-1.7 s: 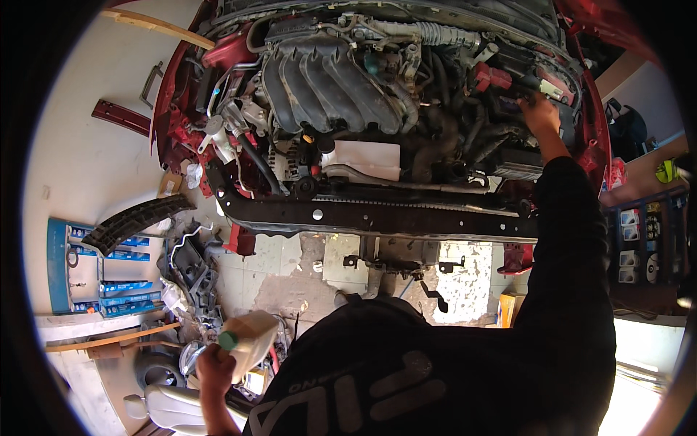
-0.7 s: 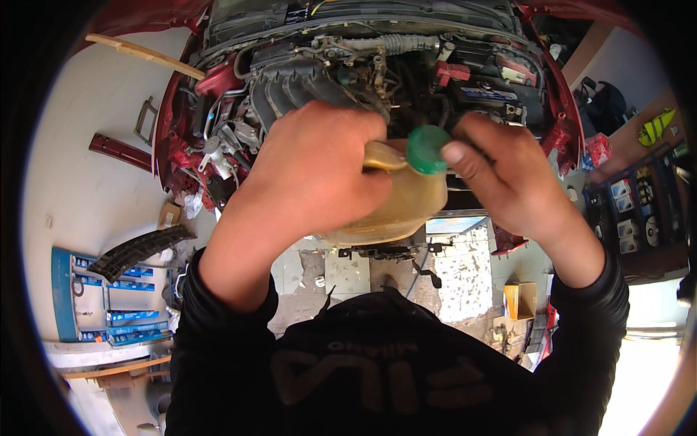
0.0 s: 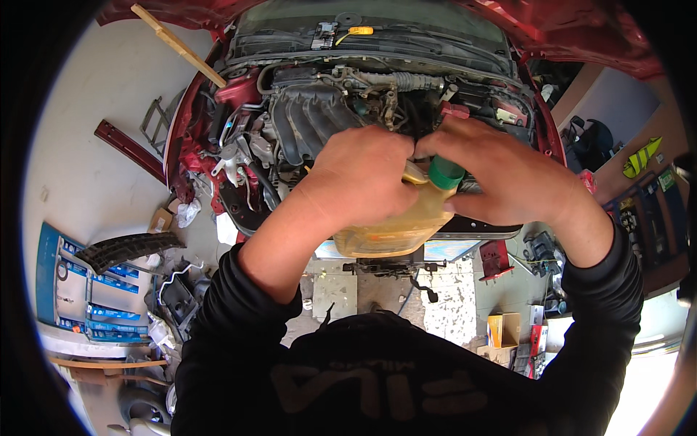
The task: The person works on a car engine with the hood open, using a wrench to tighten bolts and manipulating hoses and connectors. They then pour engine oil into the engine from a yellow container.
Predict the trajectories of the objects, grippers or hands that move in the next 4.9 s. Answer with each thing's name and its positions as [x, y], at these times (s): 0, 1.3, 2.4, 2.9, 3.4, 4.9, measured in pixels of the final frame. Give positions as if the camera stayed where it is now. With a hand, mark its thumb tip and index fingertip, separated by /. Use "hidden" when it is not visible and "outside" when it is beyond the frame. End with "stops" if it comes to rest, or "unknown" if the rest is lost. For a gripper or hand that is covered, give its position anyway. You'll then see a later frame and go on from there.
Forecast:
yellow plastic jug: [397, 216] [412, 205] [414, 197] [478, 195] [527, 259] [480, 245]
green screw cap: [445, 171] [524, 145] [494, 128] stops
left hand: [403, 186]/[391, 168] [398, 188]/[386, 169] [394, 200]/[416, 153] [474, 177]/[471, 136] [520, 232]/[509, 206] [444, 204]/[442, 208]
right hand: [449, 193]/[438, 154] [514, 150]/[522, 142] [497, 225]/[500, 223] [487, 280]/[471, 258] [541, 302]/[520, 274] [520, 291]/[498, 282]

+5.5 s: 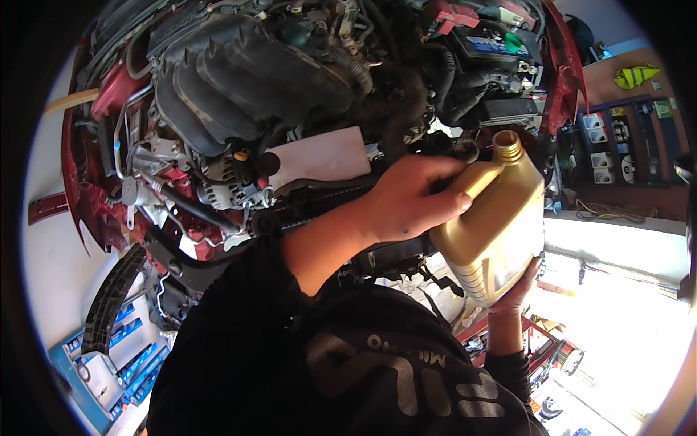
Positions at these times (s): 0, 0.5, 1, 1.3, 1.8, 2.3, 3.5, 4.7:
left hand: [468, 202]/[472, 190] [458, 201]/[453, 198] [456, 199]/[448, 200] [452, 195]/[445, 198] [453, 191]/[442, 198] [453, 188]/[441, 197] [450, 185]/[439, 195] [447, 185]/[435, 193]
right hand: [539, 258]/[512, 233] [541, 261]/[512, 237] [544, 261]/[512, 238] [546, 260]/[514, 237] [548, 261]/[517, 239] [550, 261]/[519, 240] stops

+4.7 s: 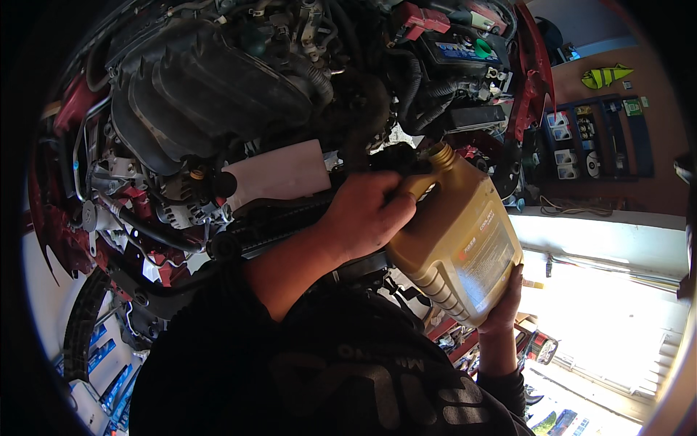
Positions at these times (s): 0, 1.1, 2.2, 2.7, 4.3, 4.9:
left hand: [412, 200]/[399, 208] [413, 203]/[400, 210] [402, 197]/[395, 203] stops

